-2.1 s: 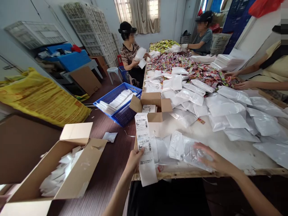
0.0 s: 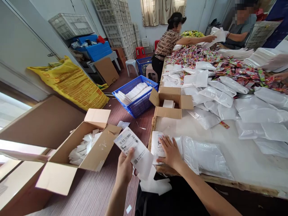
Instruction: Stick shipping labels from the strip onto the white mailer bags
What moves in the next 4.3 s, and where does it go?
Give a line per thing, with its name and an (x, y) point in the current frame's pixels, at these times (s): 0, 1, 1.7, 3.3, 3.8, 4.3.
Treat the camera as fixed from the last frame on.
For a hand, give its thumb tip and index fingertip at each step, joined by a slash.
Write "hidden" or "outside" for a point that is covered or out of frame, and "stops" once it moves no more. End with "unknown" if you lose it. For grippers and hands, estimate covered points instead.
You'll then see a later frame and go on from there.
strip of shipping labels: (134, 152) (142, 154) (149, 154) (162, 166) (154, 153) (162, 184)
white mailer bag: (164, 149) (171, 150) (171, 150) (171, 150) hidden hidden
white mailer bag: (189, 155) (200, 155) (212, 161) (212, 161) hidden hidden
white mailer bag: hidden hidden hidden (271, 131) (192, 162) (192, 159)
left hand: (133, 148)/(133, 147) (138, 147)/(141, 142) (151, 149)/(146, 142) (163, 157)/(165, 158) (156, 144)/(155, 146) (177, 191)/(175, 189)
right hand: (158, 154)/(160, 139) (190, 153)/(193, 142) (171, 141)/(171, 137) (265, 136)/(269, 142) (200, 138)/(195, 136) (172, 183)/(163, 174)

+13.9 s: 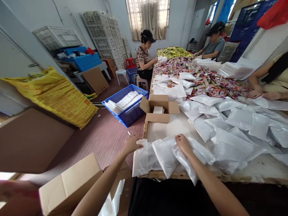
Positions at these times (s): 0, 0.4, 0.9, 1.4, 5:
white mailer bag: (185, 160) (192, 161) (189, 148) (200, 152) (186, 157)
right hand: (179, 134)/(178, 138) (186, 141)/(189, 148) (192, 130)/(195, 139) (193, 159)/(188, 166) (149, 118)/(151, 117)

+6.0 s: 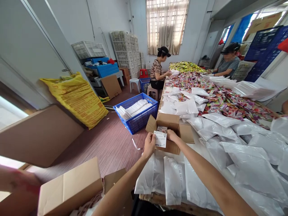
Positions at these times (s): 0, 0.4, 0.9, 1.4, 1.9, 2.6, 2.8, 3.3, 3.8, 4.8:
long strip of shipping labels: (160, 139) (157, 138) (153, 122) (158, 121) (158, 126) (156, 150) (152, 148) (125, 145) (137, 169) (141, 169)
white mailer bag: (149, 176) (149, 176) (149, 176) (149, 176) (149, 176) (149, 176) (149, 176) (149, 176) (152, 174) (158, 173)
left hand: (156, 135)/(155, 138) (150, 134)/(150, 138) (148, 118)/(146, 117) (154, 118)/(153, 117) (155, 123)/(154, 122) (152, 152)/(158, 155) (151, 148)/(157, 149) (120, 143)/(126, 139) (136, 165)/(141, 164) (138, 156)/(143, 151)
right hand: (160, 131)/(164, 132) (172, 155)/(170, 138) (172, 131)/(172, 130) (166, 145)/(167, 144) unknown

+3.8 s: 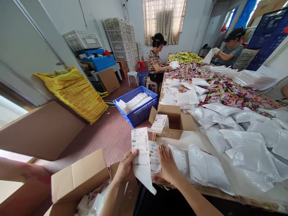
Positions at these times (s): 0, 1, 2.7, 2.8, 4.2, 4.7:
long strip of shipping labels: (141, 153) (145, 154) (153, 145) (154, 146) (152, 139) (143, 149)
white mailer bag: (208, 169) (208, 169) (213, 165) (216, 169) hidden hidden
white mailer bag: hidden hidden hidden hidden (252, 150) (168, 160)
left hand: (140, 150)/(144, 149) (140, 143)/(145, 139) (151, 152)/(150, 152) (151, 153)/(152, 154) (153, 139)/(152, 140) (143, 150)/(142, 148)
right hand: (152, 175)/(157, 147) (187, 145)/(190, 146) (205, 156)/(209, 151) (204, 150)/(208, 152) unknown

